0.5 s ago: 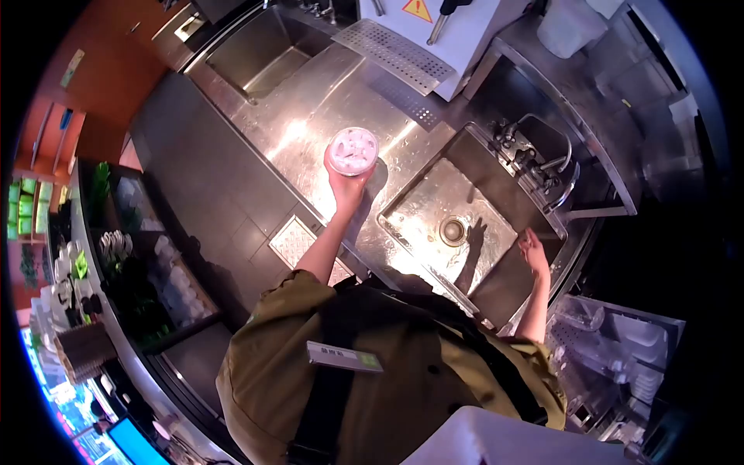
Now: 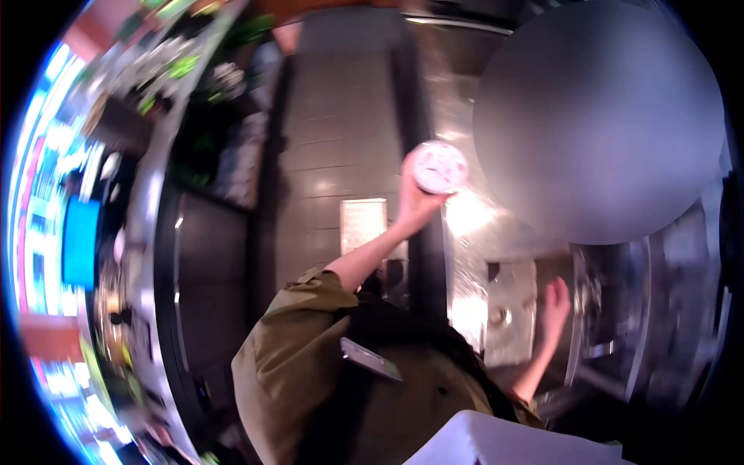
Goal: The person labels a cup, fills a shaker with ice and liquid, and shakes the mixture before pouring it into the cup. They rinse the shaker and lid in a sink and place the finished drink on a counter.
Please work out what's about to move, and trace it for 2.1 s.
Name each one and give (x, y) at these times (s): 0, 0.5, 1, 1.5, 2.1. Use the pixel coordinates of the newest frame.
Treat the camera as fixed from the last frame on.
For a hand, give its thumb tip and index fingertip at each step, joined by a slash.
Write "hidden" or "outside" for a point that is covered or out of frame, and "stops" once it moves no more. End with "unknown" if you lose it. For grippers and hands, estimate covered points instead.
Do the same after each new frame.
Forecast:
clear cup of iced pink drink: (439, 169) (174, 146) (131, 175) (129, 186) (130, 201)
black barcode scanner: hidden (158, 104) (158, 104) (155, 104) (145, 138)
left hand: (458, 194)/(420, 151) (188, 149)/(163, 146) (140, 168)/(126, 181) (137, 176)/(124, 194) (134, 204)/(131, 210)
right hand: (547, 289)/(554, 280) (319, 178)/(324, 164) (185, 93)/(173, 81) (162, 99)/(148, 94) (143, 137)/(136, 135)

